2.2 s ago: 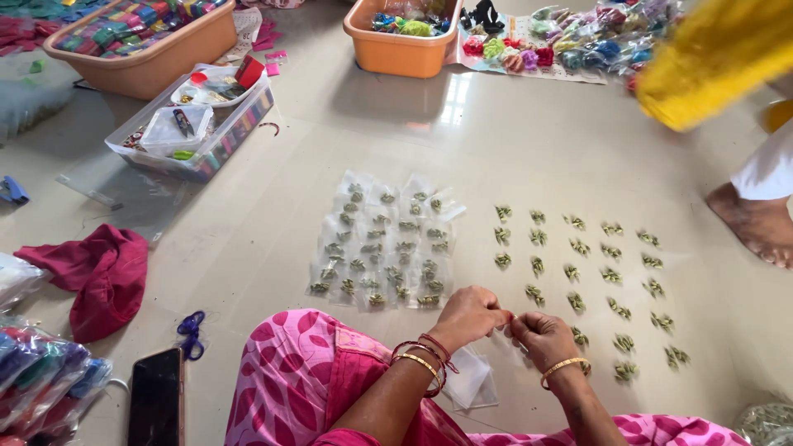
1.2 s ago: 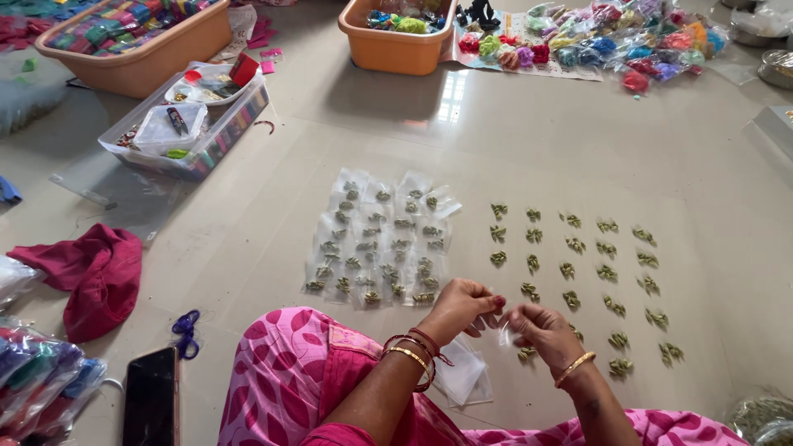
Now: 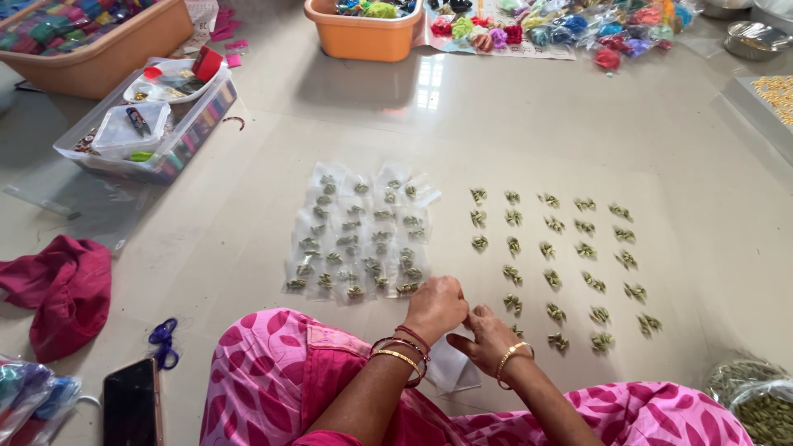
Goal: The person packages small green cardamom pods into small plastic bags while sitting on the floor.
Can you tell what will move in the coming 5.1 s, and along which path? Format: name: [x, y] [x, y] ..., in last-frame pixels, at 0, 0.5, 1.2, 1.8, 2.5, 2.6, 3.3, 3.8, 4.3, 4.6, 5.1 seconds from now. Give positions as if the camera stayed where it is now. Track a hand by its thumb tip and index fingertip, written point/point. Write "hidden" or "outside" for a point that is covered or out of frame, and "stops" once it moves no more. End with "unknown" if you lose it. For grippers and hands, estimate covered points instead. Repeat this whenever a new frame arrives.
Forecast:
small clear plastic bag: hidden hidden hidden hidden hidden hidden [439, 309] [435, 302] [429, 229] [426, 182] [415, 177]
small pile of cardamom pods: [480, 243] [480, 243] [489, 255] [487, 238] [473, 268] [455, 279] hidden hidden [434, 241] [428, 193] [418, 181]
left hand: [459, 303]/[460, 301] [448, 289]/[445, 292] [450, 280]/[453, 283] [449, 280]/[452, 284] [444, 282]/[446, 283] [446, 282]/[446, 283] [446, 281]/[446, 283] [443, 275]/[441, 277] [450, 248]/[426, 248] [453, 257]/[432, 252] [455, 256]/[440, 250]
right hand: [450, 338]/[466, 326] [500, 268]/[497, 264] [487, 270]/[486, 263] [491, 254]/[488, 250] [478, 268]/[477, 264] [466, 280]/[463, 272] [479, 261]/[472, 250] [461, 271]/[458, 266] [457, 242]/[460, 242] [444, 193]/[441, 198] [435, 181]/[442, 184]

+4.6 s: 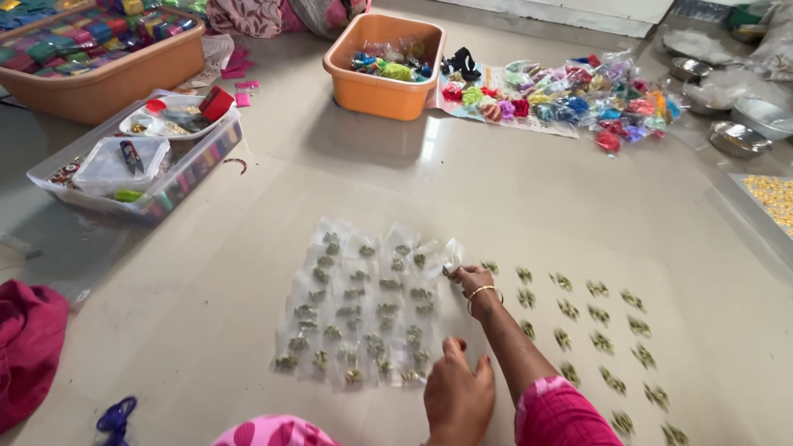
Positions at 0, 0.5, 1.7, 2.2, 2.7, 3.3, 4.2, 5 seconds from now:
left hand: [485, 355]/[459, 344] [486, 354]/[466, 342] [466, 353]/[452, 349] [507, 397]/[498, 403] [505, 384]/[497, 403] [508, 385]/[508, 392] [496, 372]/[496, 376] [507, 383]/[511, 385]
right hand: [459, 266]/[454, 270] [450, 251]/[456, 255] [489, 435]/[500, 400] [521, 395]/[521, 400] [519, 391]/[515, 398] [519, 382]/[520, 413] [518, 386]/[518, 396] [529, 389]/[533, 392]

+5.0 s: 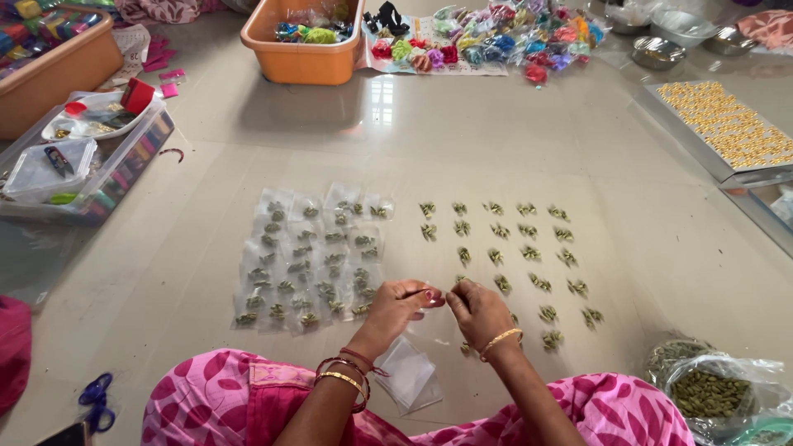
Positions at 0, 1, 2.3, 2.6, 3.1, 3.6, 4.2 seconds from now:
small clear plastic bag: [434, 310] [435, 325] hidden hidden hidden [399, 300] [407, 302]
small pile of cardamom pods: [429, 232] [429, 232] [423, 221] [429, 232] [443, 274] [416, 291] hidden
left hand: [430, 293]/[436, 295] [432, 299]/[428, 304] [391, 290]/[392, 294] [395, 290]/[394, 296] [396, 289]/[395, 294] [405, 287]/[400, 291] [411, 290]/[409, 292]
right hand: [450, 295]/[456, 297] [442, 306]/[442, 285] [436, 239]/[418, 214] [434, 250]/[430, 231] [450, 273]/[449, 267] [436, 292]/[424, 280] [453, 296]/[442, 270]

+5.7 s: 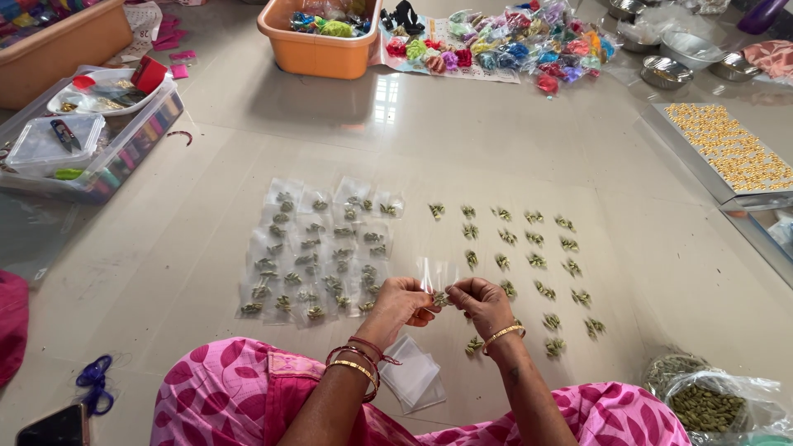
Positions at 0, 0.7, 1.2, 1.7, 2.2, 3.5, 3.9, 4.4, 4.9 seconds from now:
small clear plastic bag: [437, 285] [391, 299] [319, 327] [253, 321] [260, 322] stops
small clear plastic bag: hidden hidden hidden hidden hidden hidden [454, 355] [462, 332] [455, 320]
small pile of cardamom pods: [440, 299] [393, 309] [320, 332] [253, 326] [260, 327] stops
left hand: [429, 296]/[433, 297] [343, 245]/[338, 236] [468, 302]/[464, 303] [445, 288]/[446, 290] [429, 277]/[429, 275] [430, 286]/[426, 287] [442, 298]/[428, 307] [427, 347]/[413, 346] [453, 313]/[448, 316]
right hand: [451, 288]/[451, 292] [407, 303]/[408, 304] [336, 325]/[338, 325] [276, 321]/[279, 319] [417, 373]/[428, 351] [437, 364]/[454, 339] [460, 325]/[462, 324] [476, 321]/[476, 323] [467, 311]/[466, 318]

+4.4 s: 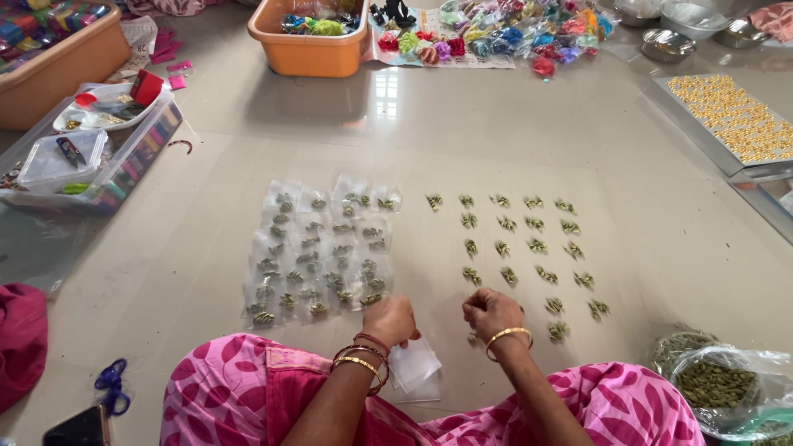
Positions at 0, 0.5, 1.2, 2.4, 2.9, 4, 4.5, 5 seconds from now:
small clear plastic bag: [454, 317] [444, 306] [441, 307] [430, 318] [435, 306] [423, 313] [428, 329] [421, 316]
left hand: [420, 334]/[407, 334] [441, 299]/[437, 302] [438, 292]/[437, 295] [438, 288]/[433, 302] [423, 272]/[432, 286] [436, 292]/[433, 296] [432, 284]/[428, 289] [413, 287]/[410, 288]
right hand: [466, 306]/[466, 308] [456, 297]/[456, 304] [449, 300]/[452, 314] [439, 300]/[441, 303] [447, 297]/[451, 304] [439, 312]/[443, 291] [437, 321]/[440, 316] [425, 310]/[425, 308]

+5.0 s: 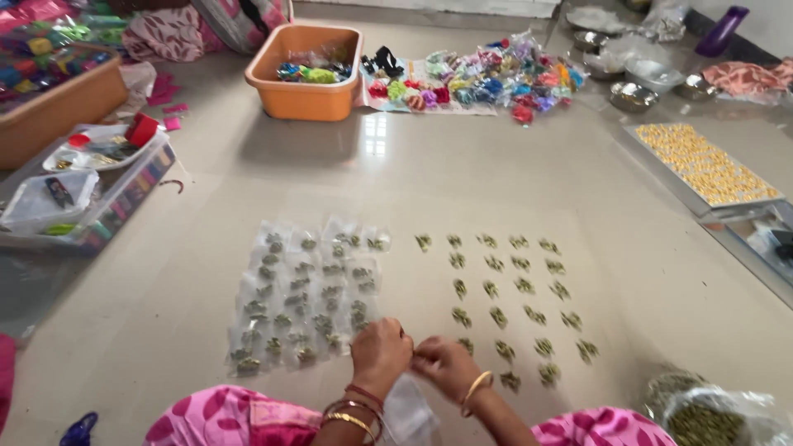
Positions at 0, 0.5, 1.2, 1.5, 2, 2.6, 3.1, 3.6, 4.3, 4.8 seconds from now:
small clear plastic bag: [410, 367] hidden hidden hidden [422, 357] [420, 366] [425, 353] [440, 338] [437, 335] [427, 346]
small pile of cardamom pods: [423, 243] [422, 235] [432, 296] [451, 331] [429, 354] [427, 358] [425, 361] [439, 346] [435, 348] hidden
left hand: [403, 337]/[399, 337] [406, 343]/[398, 345] [407, 340]/[401, 344] [409, 339]/[407, 341] [420, 348]/[416, 345] [414, 347]/[413, 355] [420, 320]/[418, 343] [432, 326]/[435, 328] [430, 322]/[432, 326] [423, 316]/[401, 294]
right hand: [414, 360]/[414, 358] [433, 258]/[419, 234] [436, 310]/[434, 305] [459, 329]/[448, 326] [440, 349]/[424, 343] [438, 349]/[425, 342] [433, 354]/[438, 349] [451, 328]/[452, 332] [451, 323]/[452, 328] [428, 342]/[427, 340]

